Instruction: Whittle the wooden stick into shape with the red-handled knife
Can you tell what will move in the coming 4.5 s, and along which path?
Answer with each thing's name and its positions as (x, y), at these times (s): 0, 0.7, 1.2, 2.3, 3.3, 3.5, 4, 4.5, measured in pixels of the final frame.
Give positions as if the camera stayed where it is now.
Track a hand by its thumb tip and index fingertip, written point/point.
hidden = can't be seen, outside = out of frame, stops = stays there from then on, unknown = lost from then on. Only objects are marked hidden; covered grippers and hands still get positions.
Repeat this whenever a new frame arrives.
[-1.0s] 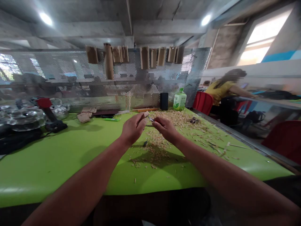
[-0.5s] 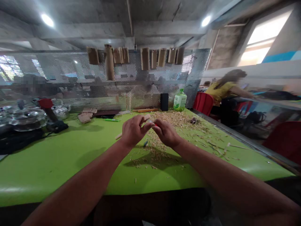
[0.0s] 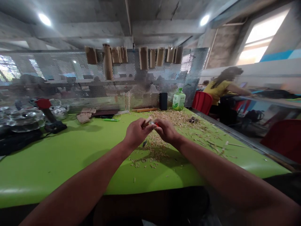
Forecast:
wooden stick: (143, 123) (144, 122) (144, 121) (147, 123) (139, 117) (143, 119) stops
red-handled knife: (155, 125) (155, 125) (155, 124) (159, 122) (161, 119) (157, 120) stops
left hand: (156, 124)/(144, 130) (154, 123)/(146, 126) (153, 122)/(146, 128) (152, 122)/(146, 128) (144, 116)/(144, 120) (147, 118)/(147, 121) (149, 118)/(148, 123) (149, 119)/(147, 124)
right hand: (154, 128)/(155, 129) (153, 126)/(155, 129) (152, 125)/(155, 128) (157, 121)/(157, 125) (158, 118)/(160, 123) (155, 121)/(157, 125) stops

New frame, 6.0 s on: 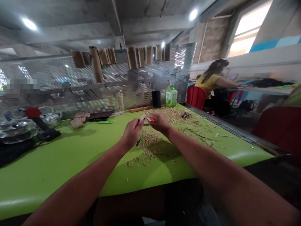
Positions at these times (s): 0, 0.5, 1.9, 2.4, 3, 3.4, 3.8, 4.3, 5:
wooden stick: (140, 122) (130, 130) (135, 122) (136, 120) (136, 120) (135, 120) (134, 120) (135, 120) (138, 121)
red-handled knife: (152, 119) (157, 114) (149, 121) (150, 122) (149, 123) (148, 122) (148, 122) (148, 122) (150, 119)
left hand: (143, 120)/(140, 127) (137, 115)/(136, 116) (142, 122)/(141, 125) (141, 122)/(138, 127) (141, 120)/(140, 125) (140, 120)/(137, 123) (140, 120)/(135, 126) (139, 120)/(137, 126) (143, 121)/(139, 128)
right hand: (151, 118)/(153, 122) (151, 114)/(157, 119) (145, 122)/(151, 126) (145, 123)/(150, 127) (146, 123)/(150, 127) (146, 123)/(149, 128) (146, 123)/(147, 127) (146, 123)/(147, 128) (148, 120)/(148, 124)

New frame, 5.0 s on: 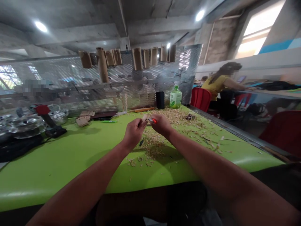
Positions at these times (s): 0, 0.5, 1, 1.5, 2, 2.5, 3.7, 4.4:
wooden stick: (142, 121) (143, 122) (132, 125) (138, 120) (139, 120) (139, 120) (143, 121) (131, 130)
red-handled knife: (154, 120) (155, 120) (157, 117) (153, 120) (152, 121) (151, 121) (154, 120) (160, 116)
left hand: (147, 122)/(143, 129) (149, 123)/(144, 130) (139, 115)/(140, 120) (144, 119)/(142, 125) (144, 120)/(143, 124) (144, 120)/(143, 124) (147, 122)/(144, 127) (130, 111)/(135, 114)
right hand: (151, 120)/(152, 125) (154, 119)/(155, 122) (152, 117)/(156, 121) (150, 121)/(152, 126) (149, 122)/(152, 127) (149, 123)/(150, 127) (150, 120)/(152, 125) (153, 119)/(158, 122)

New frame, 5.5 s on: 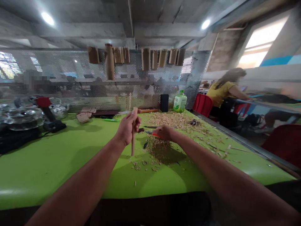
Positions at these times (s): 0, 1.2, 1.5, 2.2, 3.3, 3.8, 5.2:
wooden stick: (134, 131) (143, 121) (143, 121) (143, 121) (143, 119) (143, 119) (134, 131)
red-handled knife: (153, 134) (154, 125) (154, 124) (154, 125) (153, 124) (154, 123) (156, 125)
left hand: (137, 110)/(141, 111) (150, 121)/(149, 123) (149, 121)/(148, 123) (149, 120)/(149, 123) (150, 122)/(147, 119) (151, 121)/(149, 121) (144, 116)/(146, 118)
right hand: (152, 132)/(157, 135) (150, 127)/(158, 132) (151, 126)/(157, 131) (151, 127)/(158, 132) (149, 126)/(156, 131) (149, 126)/(156, 131) (148, 127)/(155, 129)

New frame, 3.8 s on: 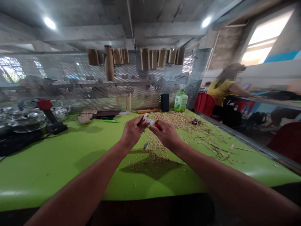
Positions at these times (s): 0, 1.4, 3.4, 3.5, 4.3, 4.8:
wooden stick: (142, 120) (134, 132) (138, 143) (137, 142) (145, 122) (145, 122)
red-handled knife: (153, 124) (156, 125) (159, 123) (169, 115) (156, 126) (156, 126)
left hand: (151, 121)/(148, 122) (144, 117)/(145, 119) (151, 126)/(151, 131) (150, 127)/(151, 131) (150, 123)/(149, 126) (150, 123)/(149, 126)
right hand: (149, 126)/(156, 131) (148, 127)/(155, 129) (162, 121)/(163, 121) (175, 119)/(175, 119) (149, 125)/(155, 130) (151, 125)/(154, 130)

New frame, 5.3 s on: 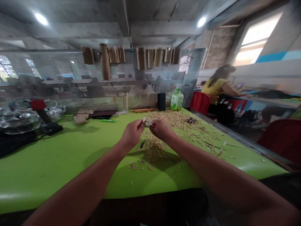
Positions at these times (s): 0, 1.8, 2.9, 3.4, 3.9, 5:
wooden stick: (142, 122) hidden (243, 215) (138, 120) (142, 121) (143, 121)
red-handled knife: (153, 125) (165, 118) (164, 120) (162, 120) (152, 125) (153, 123)
right hand: (151, 125)/(152, 128) (162, 119)/(163, 121) (161, 123)/(161, 124) (155, 122)/(159, 125) (149, 127)/(154, 130) (150, 125)/(156, 129)

